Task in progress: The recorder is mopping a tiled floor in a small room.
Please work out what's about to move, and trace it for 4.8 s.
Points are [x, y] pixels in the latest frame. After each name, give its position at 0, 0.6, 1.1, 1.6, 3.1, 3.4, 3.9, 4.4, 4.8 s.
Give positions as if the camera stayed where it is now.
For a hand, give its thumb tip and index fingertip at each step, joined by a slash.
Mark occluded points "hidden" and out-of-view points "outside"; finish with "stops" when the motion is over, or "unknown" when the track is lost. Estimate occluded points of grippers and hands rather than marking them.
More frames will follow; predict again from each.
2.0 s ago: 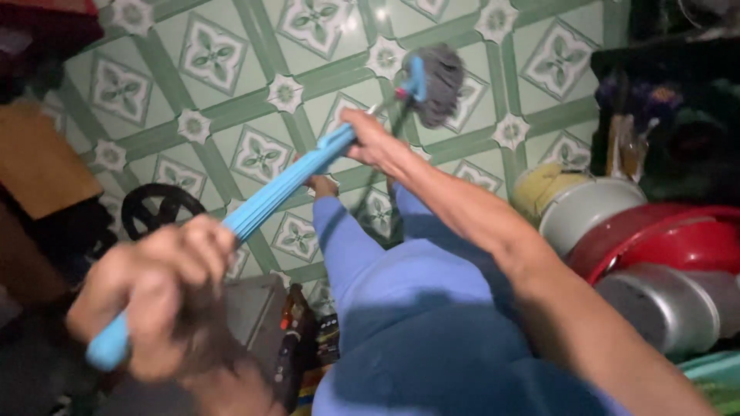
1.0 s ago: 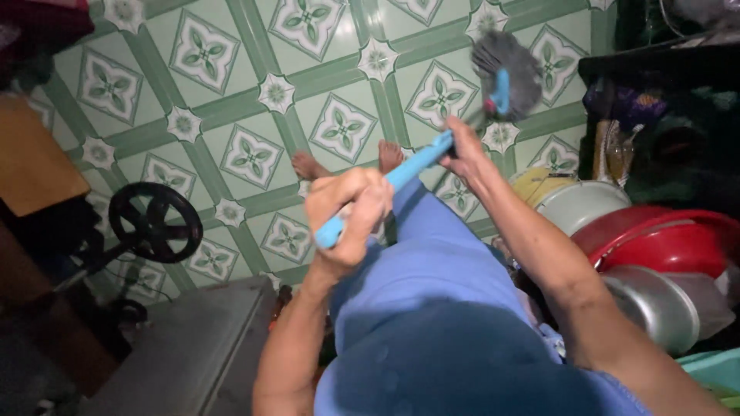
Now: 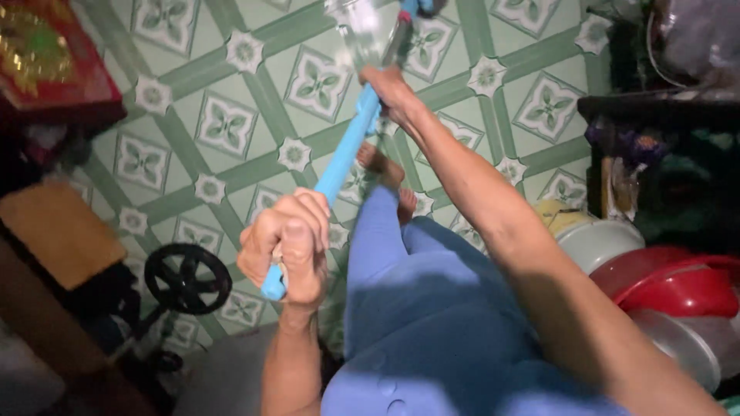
blue-handled mop with grey head: [368, 104] [532, 111] outside outside outside outside outside outside outside
left hand: [296, 224]/[307, 238] [539, 91]/[520, 114] outside outside unknown
right hand: [362, 76]/[368, 89] [514, 115]/[520, 122] [569, 27]/[575, 35] outside outside outside outside outside outside

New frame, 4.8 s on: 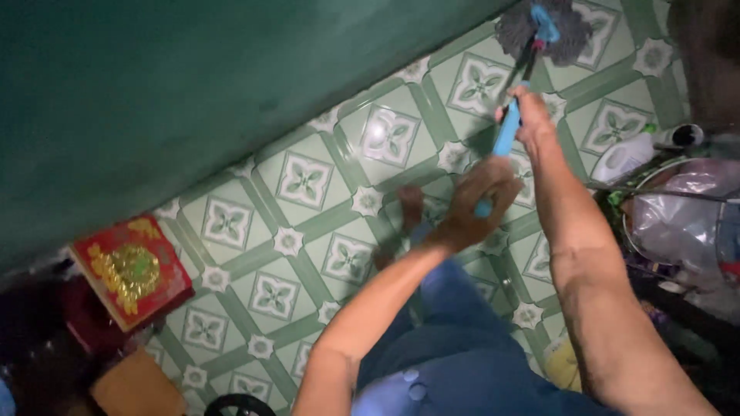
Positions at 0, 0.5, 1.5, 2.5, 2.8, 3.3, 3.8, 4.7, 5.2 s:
blue-handled mop with grey head: [511, 116] [354, 177] outside [289, 321] [84, 394] outside outside outside outside
left hand: [508, 188]/[506, 184] [284, 285]/[287, 272] outside [170, 415]/[179, 405] outside outside outside unknown
right hand: [510, 89]/[505, 95] [369, 152]/[372, 156] [125, 368]/[133, 371] [323, 277]/[328, 275] [145, 325]/[149, 330] [61, 376]/[65, 382] [271, 392]/[271, 397] outside [159, 414]/[154, 414]

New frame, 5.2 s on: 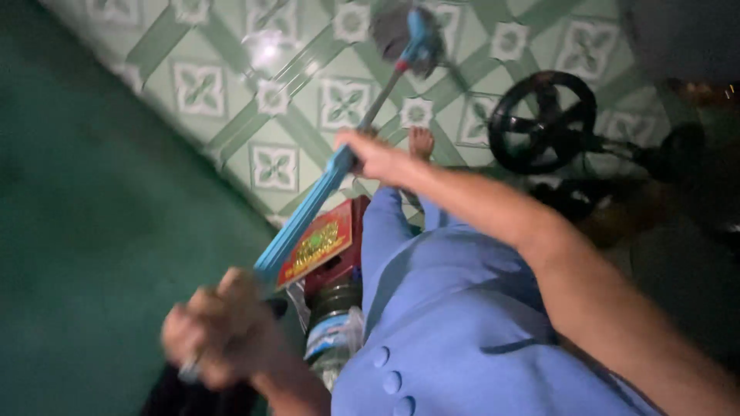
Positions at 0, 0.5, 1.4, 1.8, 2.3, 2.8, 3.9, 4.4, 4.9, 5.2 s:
blue-handled mop with grey head: [340, 162] [550, 87] [620, 197] [609, 235] [696, 188] [712, 185] [351, 352] [470, 211] [571, 65] [398, 210]
left hand: [206, 328]/[209, 329] [507, 131]/[491, 147] [705, 249]/[662, 265] [718, 245]/[706, 229] outside/[734, 281] outside/[725, 243] outside [464, 401]/[459, 389] [567, 140]/[554, 149] outside
right hand: [339, 140]/[343, 148] [533, 65]/[523, 79] [567, 171]/[555, 170] [560, 210]/[548, 211] [633, 147]/[627, 154] [664, 159]/[657, 167] [322, 304]/[326, 306] [447, 161]/[454, 166] [559, 41]/[562, 45] [384, 173]/[388, 176]

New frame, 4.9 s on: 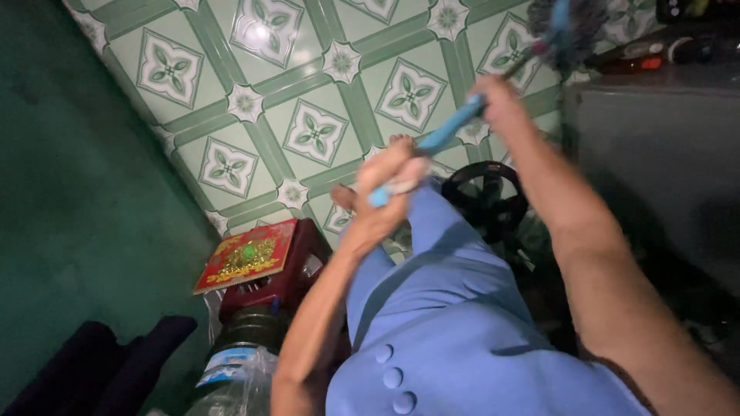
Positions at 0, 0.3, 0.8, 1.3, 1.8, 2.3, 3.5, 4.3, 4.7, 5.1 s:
blue-handled mop with grey head: [471, 109] [255, 191] [105, 262] [317, 122] [569, 31] [298, 55] outside outside outside outside
left hand: [416, 167]/[409, 173] [43, 412]/[91, 401] [42, 415]/[52, 414] [179, 232]/[202, 244] [541, 52]/[522, 60] [173, 169]/[189, 205] outside outside outside outside
right hand: [483, 88]/[485, 93] [284, 158]/[288, 163] [146, 226]/[152, 225] [337, 100]/[345, 103] [544, 32]/[543, 34] [282, 68]/[295, 74] outside outside outside outside

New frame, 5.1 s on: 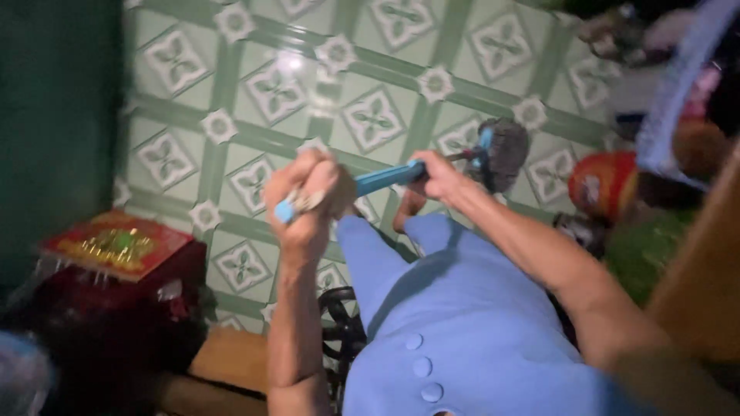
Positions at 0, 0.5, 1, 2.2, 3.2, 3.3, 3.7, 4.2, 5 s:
blue-handled mop with grey head: [412, 171] [187, 190] [306, 147] outside [423, 44] [386, 43] [134, 89] outside outside
left hand: [328, 172]/[328, 195] [135, 305]/[144, 313] [255, 207]/[252, 214] outside [348, 8]/outside outside outside outside outside
right hand: [412, 155]/[416, 162] [213, 162]/[219, 162] [328, 120]/[334, 118] [22, 243]/[12, 240] [429, 29]/[430, 38] [396, 33]/[400, 45] [186, 70]/[186, 80] [44, 111]/[62, 116] outside

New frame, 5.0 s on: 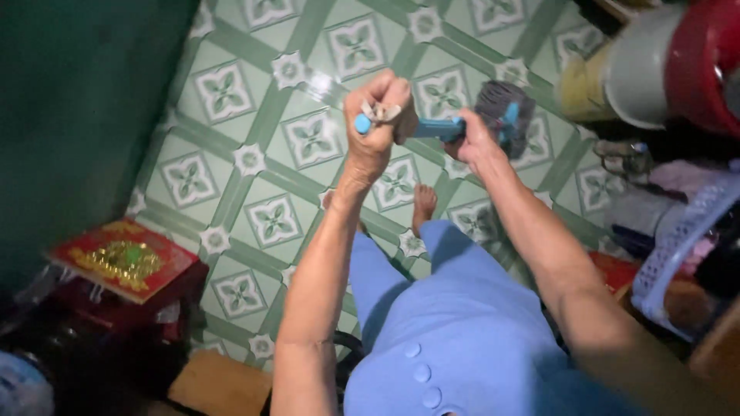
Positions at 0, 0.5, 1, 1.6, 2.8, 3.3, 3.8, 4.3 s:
blue-handled mop with grey head: [451, 127] [435, 125] [169, 40] outside outside outside outside [247, 284]
left hand: [401, 86]/[391, 114] [392, 72]/[387, 100] [64, 22]/[70, 39] outside outside outside outside outside
right hand: [454, 112]/[458, 119] [432, 113]/[430, 120] [200, 54]/[210, 58] [359, 23]/[368, 28] outside outside [381, 6]/[390, 6] [270, 260]/[276, 259]

